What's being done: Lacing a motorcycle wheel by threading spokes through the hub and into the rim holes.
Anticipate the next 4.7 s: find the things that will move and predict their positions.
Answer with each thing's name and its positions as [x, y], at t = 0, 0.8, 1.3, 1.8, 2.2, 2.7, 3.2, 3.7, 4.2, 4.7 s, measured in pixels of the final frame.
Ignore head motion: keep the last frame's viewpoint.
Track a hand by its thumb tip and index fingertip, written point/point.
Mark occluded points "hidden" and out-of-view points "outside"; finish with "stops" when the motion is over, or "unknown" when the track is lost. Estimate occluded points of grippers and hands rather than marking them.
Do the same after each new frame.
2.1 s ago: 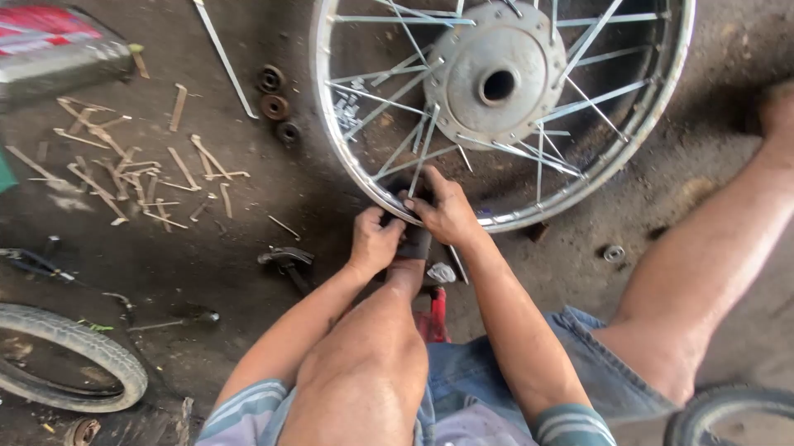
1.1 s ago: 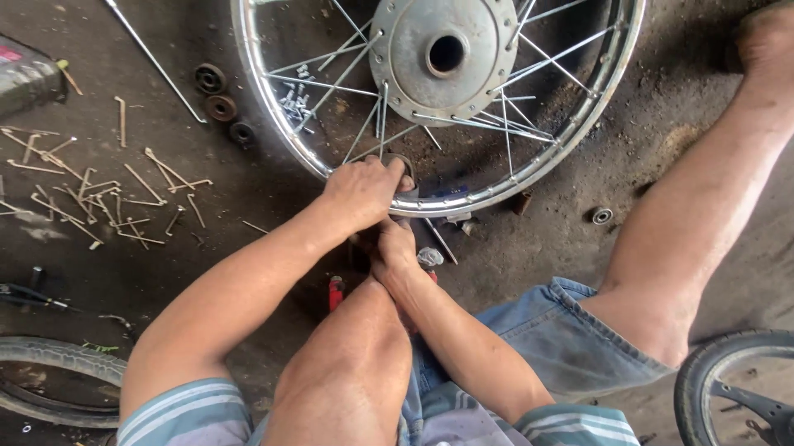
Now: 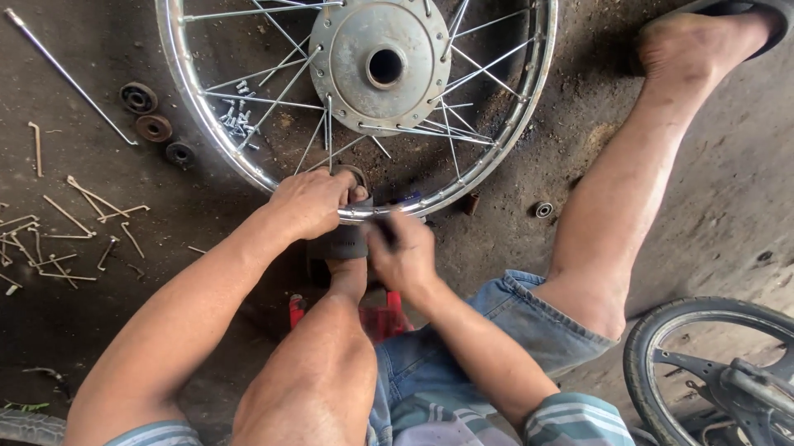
chrome spoked motorcycle wheel: [377, 57] [378, 58] [374, 61] [376, 53] [378, 54] [376, 63] [377, 61] [392, 45] [401, 38] [394, 46]
left hand: [339, 204]/[343, 203] [335, 196]/[341, 195] [376, 175]/[369, 176] [374, 187]/[371, 179] [380, 189]/[379, 185] [393, 187]/[385, 188] [342, 208]/[344, 242] [299, 189]/[298, 217] [228, 164]/[226, 152] [252, 180]/[245, 156]
right hand: [366, 228]/[372, 224] [368, 198]/[378, 193] [375, 211]/[376, 198] [400, 172]/[448, 124] [399, 159]/[417, 150] [385, 160]/[380, 160] [372, 200]/[376, 182] [350, 186]/[356, 170] [334, 168]/[344, 153] [325, 172]/[334, 156]

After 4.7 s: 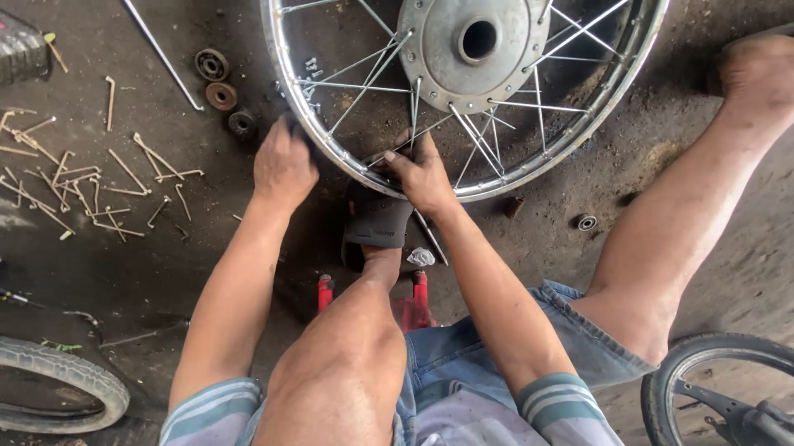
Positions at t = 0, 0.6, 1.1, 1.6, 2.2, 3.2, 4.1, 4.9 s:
left hand: [307, 154]/[305, 129] [341, 173]/[341, 177] [367, 171]/[361, 173] [371, 172]/[361, 173] [365, 176]/[362, 180] [371, 173]/[370, 165] [374, 164]/[384, 146] [384, 165]/[394, 140]
right hand: [383, 154]/[394, 140] [383, 154]/[391, 138] [385, 153]/[393, 139] [383, 154]/[389, 140] [384, 155]/[388, 144] [385, 155]/[390, 144] [409, 164]/[407, 159] [408, 159]/[406, 155]

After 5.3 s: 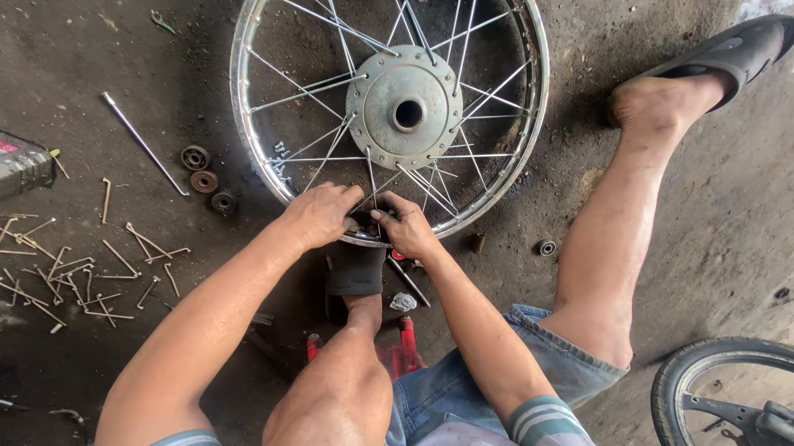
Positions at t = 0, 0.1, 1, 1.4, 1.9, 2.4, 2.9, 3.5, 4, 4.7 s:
chrome spoked motorcycle wheel: [403, 107] [402, 107] [401, 105] [408, 97] [395, 102] [393, 103] [398, 104] [396, 107] [390, 105] [385, 104]
left hand: [351, 223]/[357, 203] [349, 226]/[355, 207] [344, 226]/[350, 211] [369, 221]/[363, 205] [232, 188]/[233, 170] [258, 203]/[251, 185] [334, 237]/[337, 234] [335, 237]/[332, 231] [328, 239]/[318, 226] [310, 241]/[294, 238]
right hand: [369, 214]/[365, 211] [369, 213]/[365, 211] [372, 219]/[371, 214] [366, 218]/[371, 220] [345, 207]/[354, 218] [337, 203]/[338, 210] [333, 202]/[335, 208] [332, 204]/[333, 207] [333, 223]/[341, 192] [336, 225]/[338, 194]

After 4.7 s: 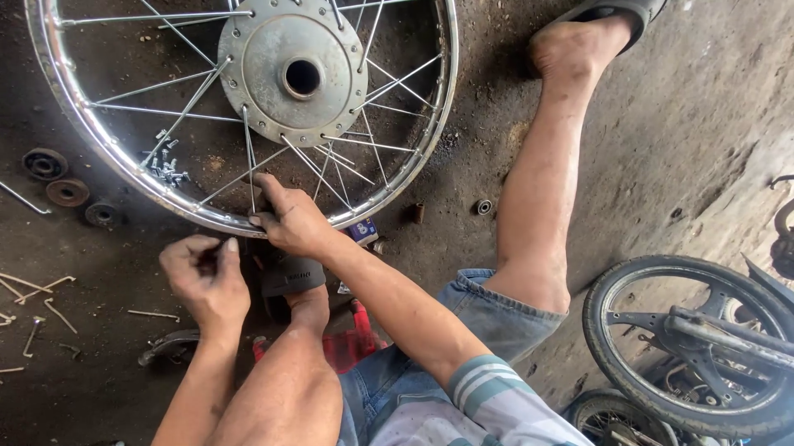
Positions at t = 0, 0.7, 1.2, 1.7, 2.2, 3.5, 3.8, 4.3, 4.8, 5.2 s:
chrome spoked motorcycle wheel: [289, 69] [291, 69] [289, 69] [285, 69] [285, 71] [294, 73] [284, 65] [293, 61] [476, 33] [559, 171]
left hand: [228, 242]/[206, 243] [263, 226]/[270, 205] [259, 220]/[269, 204] [255, 214]/[266, 201] [255, 219]/[264, 204] [261, 203]/[263, 197] [225, 190]/[195, 176] [216, 200]/[213, 209] [627, 238]/[610, 150] [478, 412]/[467, 358]
right hand: [257, 219]/[253, 183] [277, 216]/[263, 225] [276, 216]/[257, 226] [275, 213]/[255, 223] [279, 213]/[254, 227] [289, 207]/[252, 234] [298, 235]/[302, 238] [309, 205]/[325, 181] [418, 250]/[384, 200] [700, 253]/[727, 195]

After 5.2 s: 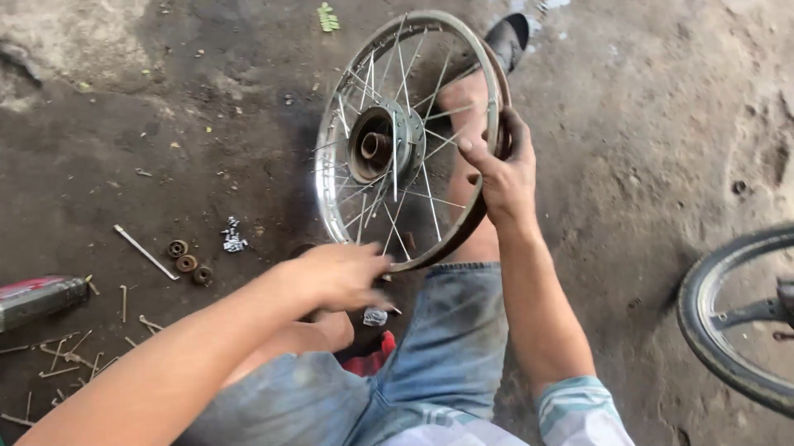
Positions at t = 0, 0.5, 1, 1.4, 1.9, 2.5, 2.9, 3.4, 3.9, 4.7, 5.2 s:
chrome spoked motorcycle wheel: [403, 142] [338, 154] [324, 151] [323, 153] [323, 154] [322, 154] [322, 154] [322, 154] [322, 154] [322, 154] [330, 160]
long silver spoke: [145, 253] [145, 253] [145, 253] [145, 253] [145, 253] [143, 252] [280, 260] [302, 271] [310, 267] [303, 266] [220, 263]
left hand: [388, 304]/[383, 276] [298, 242]/[291, 245] [293, 206]/[285, 189] [298, 215]/[288, 219] [332, 235]/[315, 241] [156, 261]/[141, 262] [265, 266]/[257, 267] [308, 284]/[295, 266] [303, 269]/[294, 276] [299, 265]/[295, 272] [224, 271]/[230, 265]
right hand: [459, 136]/[506, 110] [413, 208]/[438, 191] [393, 203]/[419, 185] [328, 186]/[343, 194] [349, 211]/[360, 208] [347, 218]/[351, 194] [308, 239]/[307, 250] [327, 261]/[325, 258] [323, 260]/[323, 253] [319, 255]/[319, 249] [296, 257]/[297, 250]

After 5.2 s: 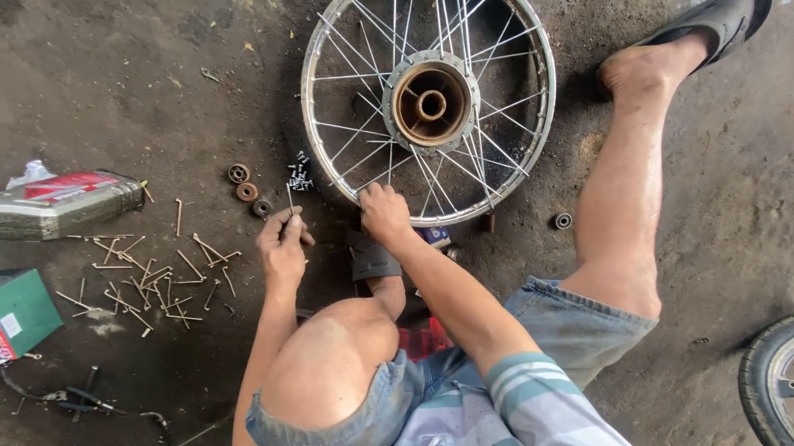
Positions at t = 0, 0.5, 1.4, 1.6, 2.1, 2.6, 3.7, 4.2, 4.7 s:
chrome spoked motorcycle wheel: [429, 100] [436, 129] [448, 149] [448, 145] [449, 147] [454, 145] [432, 157] stops
long silver spoke: [290, 204] [323, 187] [388, 151] [391, 151] [398, 150] [397, 164] [491, 143] hidden hidden
left hand: [295, 218]/[301, 210] [345, 192]/[351, 194] [360, 205]/[361, 208] [352, 198]/[355, 204] [361, 188]/[362, 197] [380, 187]/[383, 191] [336, 151]/[373, 187] [343, 156]/[389, 193] [333, 164]/[358, 191]
right hand: [367, 209]/[369, 202] [386, 272]/[402, 273] [394, 301]/[406, 299] [396, 300]/[402, 292] [393, 302]/[396, 292] [397, 299]/[399, 292] [523, 115]/[500, 125] [342, 86]/[357, 102] [511, 234]/[520, 242]

